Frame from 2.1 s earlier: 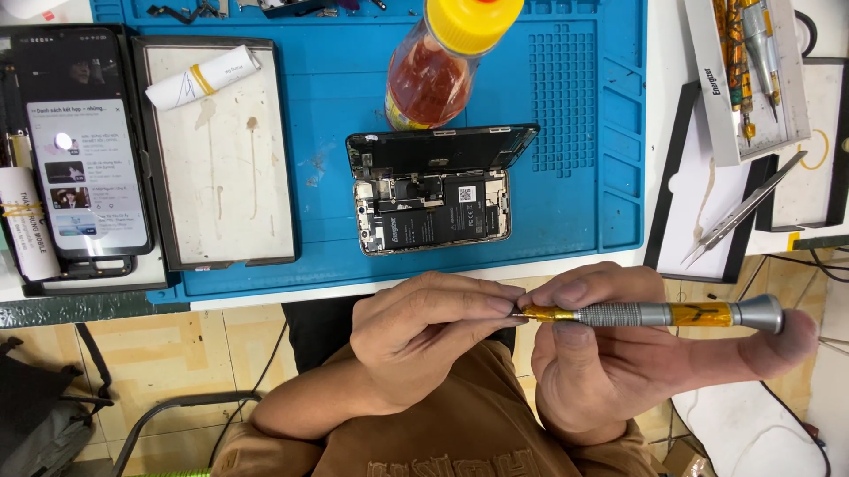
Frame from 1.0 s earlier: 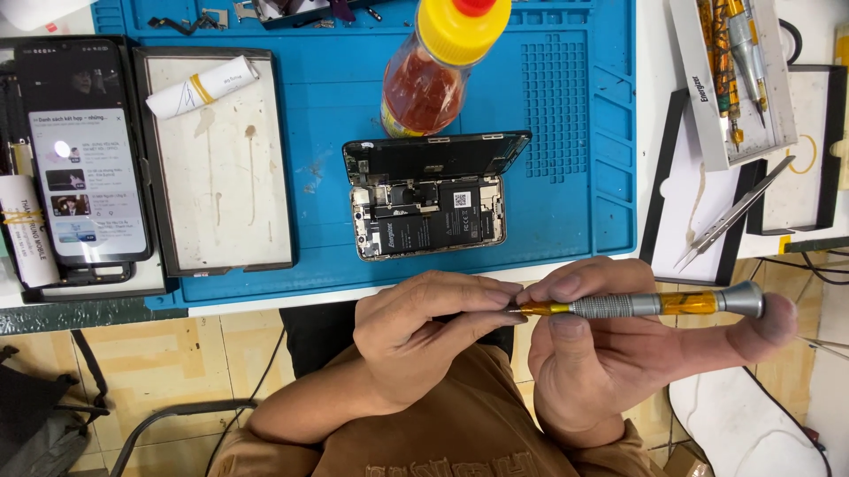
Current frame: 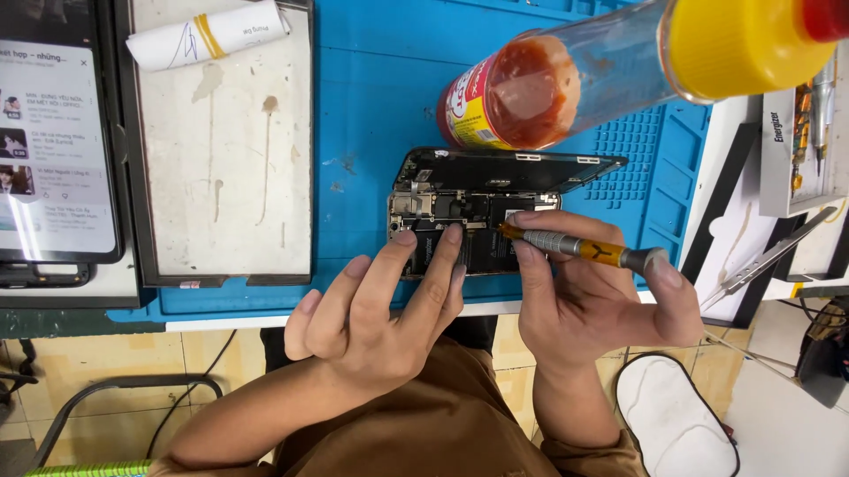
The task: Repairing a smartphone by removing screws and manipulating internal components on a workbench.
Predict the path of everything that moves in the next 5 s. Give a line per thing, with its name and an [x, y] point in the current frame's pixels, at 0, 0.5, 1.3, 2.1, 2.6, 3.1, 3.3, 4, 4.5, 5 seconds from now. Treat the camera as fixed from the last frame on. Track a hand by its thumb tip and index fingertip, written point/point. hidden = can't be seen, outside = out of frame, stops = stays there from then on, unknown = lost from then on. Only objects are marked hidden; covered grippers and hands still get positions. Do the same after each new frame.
silver and orange precision screwdriver: [573, 246] [561, 237] [542, 240] [540, 241] [542, 242] [537, 243] [539, 243] [541, 244] [844, 242] [757, 204]
left hand: [464, 274]/[455, 231] [463, 267]/[454, 228] [460, 263]/[451, 227] [456, 268]/[449, 227] [459, 270]/[450, 228] [457, 269]/[449, 227] [458, 270]/[449, 227] [457, 273]/[450, 228] [462, 289]/[459, 251] [458, 329]/[455, 333]
right hand: [529, 236]/[635, 271] [522, 230]/[621, 258] [522, 240]/[593, 265] [530, 247]/[597, 264] [530, 248]/[600, 270] [530, 249]/[595, 271] [532, 251]/[600, 274] [525, 251]/[599, 273] [749, 214]/outside [700, 204]/outside

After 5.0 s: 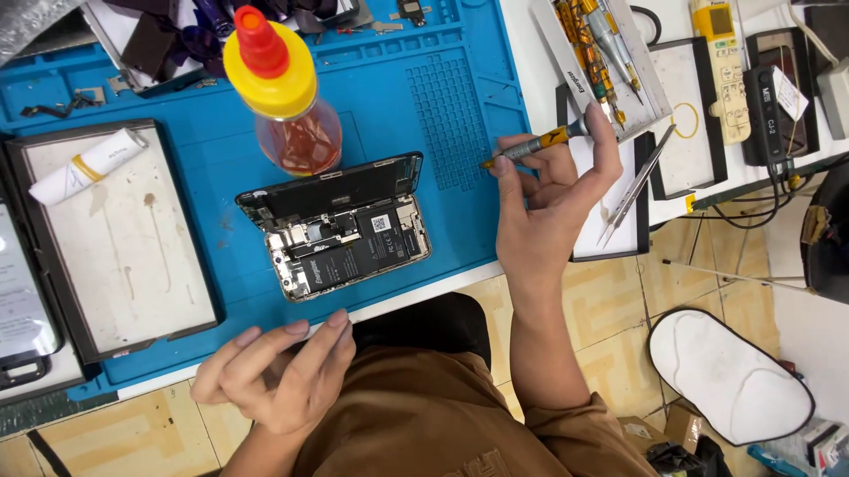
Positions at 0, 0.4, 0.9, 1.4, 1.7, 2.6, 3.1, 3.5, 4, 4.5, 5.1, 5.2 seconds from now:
silver and orange precision screwdriver: [536, 144] [550, 281] [545, 311] [546, 304] [545, 301] [551, 301] [539, 296] [393, 228] [350, 223] [336, 230] [328, 235] [329, 235]
left hand: [344, 318]/[340, 321] [435, 348]/[400, 315] [428, 360]/[409, 350] [426, 353]/[412, 341] [425, 346]/[411, 335] [418, 339]/[408, 328] [426, 342]/[398, 316] [347, 305]/[323, 292] [315, 288]/[303, 250] [306, 285]/[300, 246] stops
right hand: [504, 159]/[593, 116] [500, 290]/[647, 237] [499, 322]/[648, 287] [504, 314]/[646, 282] [497, 312]/[639, 269] [492, 304]/[659, 280] [477, 287]/[621, 270] [381, 235]/[434, 205] [349, 229]/[373, 201] [338, 235]/[351, 214] [344, 244]/[348, 226] [344, 241]/[349, 223]

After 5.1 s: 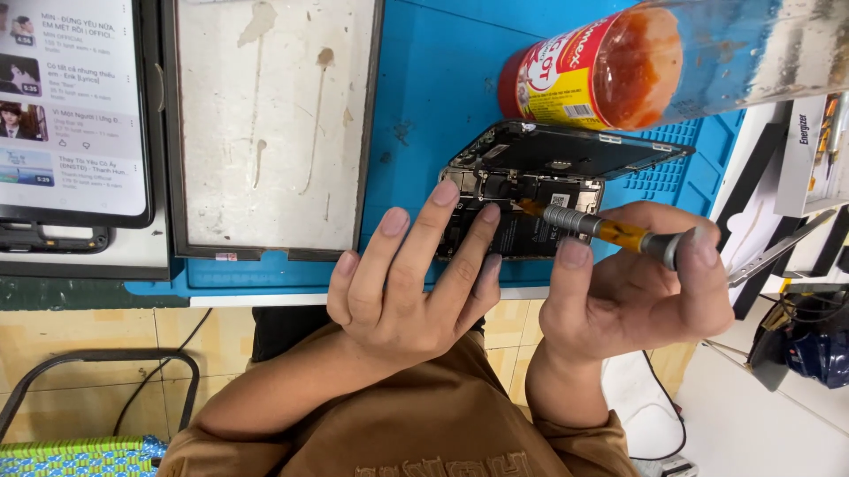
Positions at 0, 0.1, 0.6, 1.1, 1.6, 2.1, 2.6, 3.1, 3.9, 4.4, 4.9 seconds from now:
silver and orange precision screwdriver: [592, 225] [596, 227] [598, 227] [604, 229] [848, 221] [810, 212] [778, 386] [774, 400] [818, 436] [741, 314] [615, 240]
left hand: [496, 263]/[494, 209] [496, 264]/[493, 209] [496, 266]/[489, 208] [502, 268]/[492, 208] [518, 355]/[520, 368] [602, 380]/[609, 369] [686, 446]/[686, 419] [670, 440]/[681, 427] [652, 395]/[671, 385] [517, 292]/[512, 291] [490, 274]/[486, 221]
right hand: [585, 238]/[688, 245] [590, 235]/[694, 241] [584, 229]/[692, 248] [573, 228]/[699, 248] [776, 202]/outside [744, 211]/outside [739, 402]/outside [718, 397]/outside [696, 368]/outside [662, 287]/outside [569, 233]/[714, 248]

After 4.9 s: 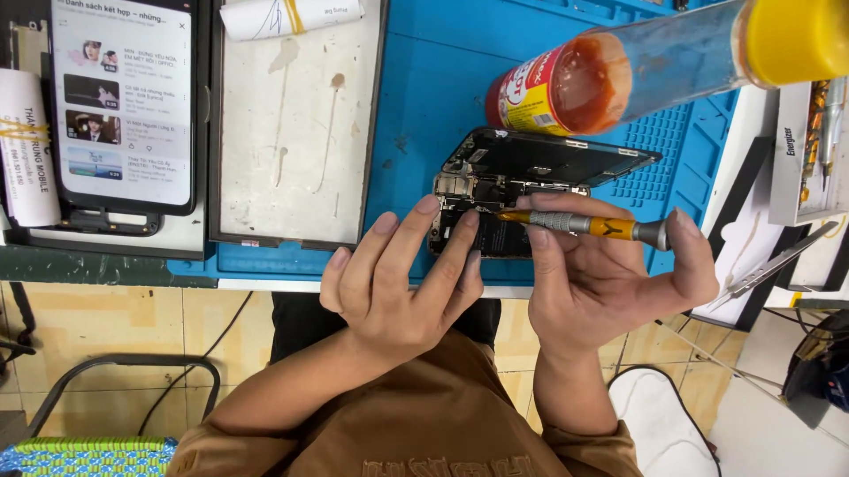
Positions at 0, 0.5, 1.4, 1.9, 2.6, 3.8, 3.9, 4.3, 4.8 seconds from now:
silver and orange precision screwdriver: [578, 224] [563, 214] [528, 224] [526, 222] [529, 222] [546, 225] [543, 224] [788, 192] [777, 215]
left hand: [475, 260]/[473, 215] [473, 253]/[471, 206] [469, 248]/[468, 204] [468, 246]/[466, 201] [470, 247]/[467, 204] [477, 254]/[476, 217] [480, 264]/[476, 234] [537, 375]/[546, 362] [589, 345]/[595, 331]
right hand: [544, 222]/[654, 224] [531, 214]/[635, 212] [514, 230]/[589, 241] [525, 231]/[590, 235] [531, 227]/[595, 231] [510, 222]/[598, 225] [509, 223]/[598, 225] [732, 188]/outside [716, 216]/outside

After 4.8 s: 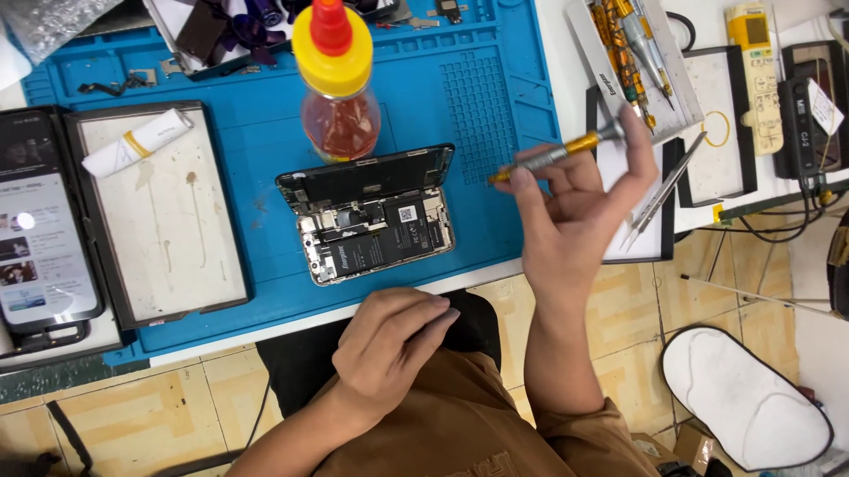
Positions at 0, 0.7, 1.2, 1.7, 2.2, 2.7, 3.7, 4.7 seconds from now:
silver and orange precision screwdriver: [557, 154] [520, 272] [523, 279] [519, 278] [517, 271] [518, 273] [523, 274] [516, 275]
left hand: [454, 316]/[442, 302] [423, 332]/[407, 313] [423, 338]/[403, 319] [421, 330]/[399, 311] [417, 328]/[399, 307] [416, 329]/[396, 309] [421, 326]/[401, 308] [418, 321]/[398, 305]
right hand: [518, 172]/[625, 118] [479, 293]/[610, 222] [477, 286]/[607, 232] [479, 291]/[605, 236] [471, 284]/[609, 224] [469, 286]/[614, 225] [479, 286]/[619, 231] [474, 284]/[606, 234]

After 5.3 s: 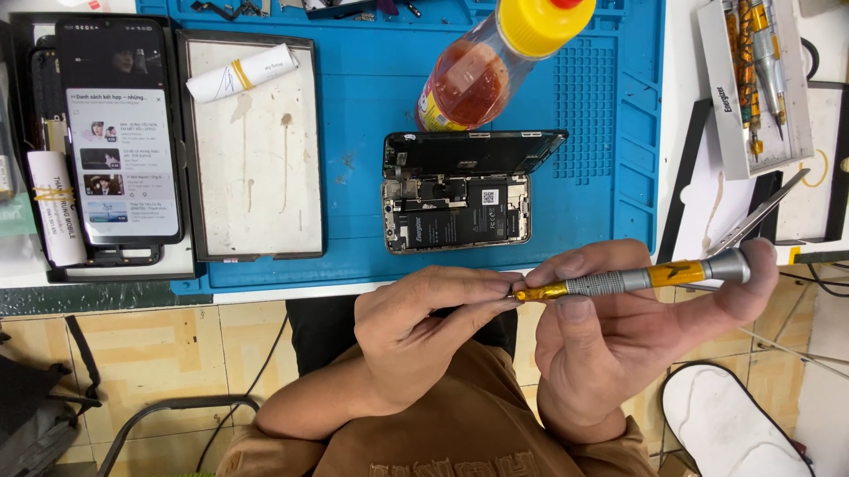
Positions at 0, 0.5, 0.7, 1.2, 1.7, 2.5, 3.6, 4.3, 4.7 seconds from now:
silver and orange precision screwdriver: [629, 280] [629, 280] [628, 279] [586, 249] [437, 191] [436, 186] [422, 198] [418, 195] [433, 195]
left hand: [512, 308]/[500, 289] [510, 307]/[500, 289] [510, 307]/[497, 287] [441, 291]/[421, 276] [415, 251]/[406, 206] [410, 247]/[400, 202] [403, 242]/[397, 201] [404, 245]/[403, 203] [417, 250]/[415, 220]
right hand: [579, 284]/[753, 256] [578, 285]/[754, 262] [579, 286]/[754, 257] [537, 246]/[672, 233] [430, 193]/[461, 176] [431, 187]/[456, 168] [434, 211]/[453, 192] [427, 202]/[439, 186] [424, 206]/[442, 186]

